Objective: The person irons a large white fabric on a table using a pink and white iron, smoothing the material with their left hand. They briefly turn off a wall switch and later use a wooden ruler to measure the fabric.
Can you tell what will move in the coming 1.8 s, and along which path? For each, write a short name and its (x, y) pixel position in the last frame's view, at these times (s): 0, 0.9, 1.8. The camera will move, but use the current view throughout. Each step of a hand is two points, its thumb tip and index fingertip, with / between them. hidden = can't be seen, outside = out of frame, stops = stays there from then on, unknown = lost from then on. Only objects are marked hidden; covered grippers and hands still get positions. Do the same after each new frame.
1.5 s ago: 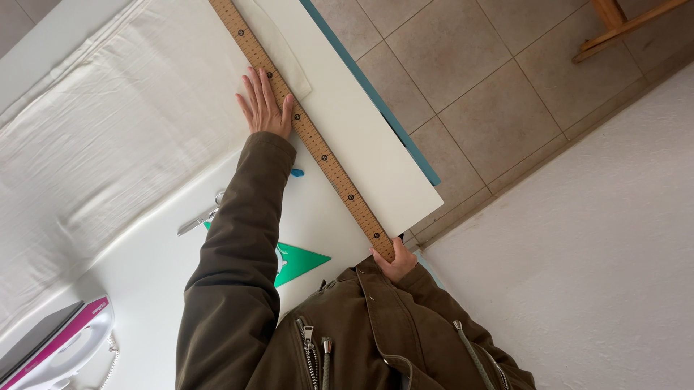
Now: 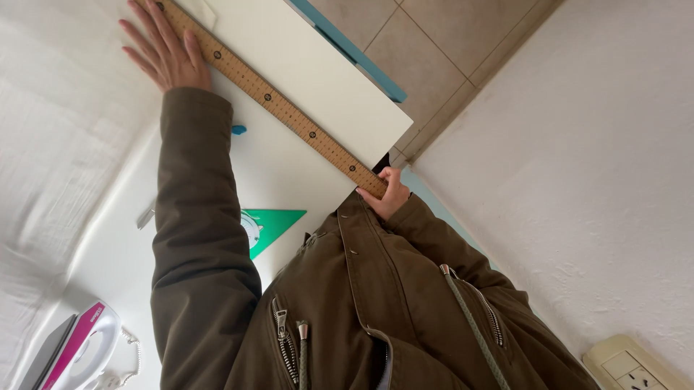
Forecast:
long wooden ruler: (268, 99) (309, 73) (307, 70)
left hand: (188, 34)/(153, 7) (262, 28)/(227, 2) (270, 26)/outside
right hand: (360, 193)/(383, 175) (416, 176)/(438, 159) (412, 181)/(434, 162)

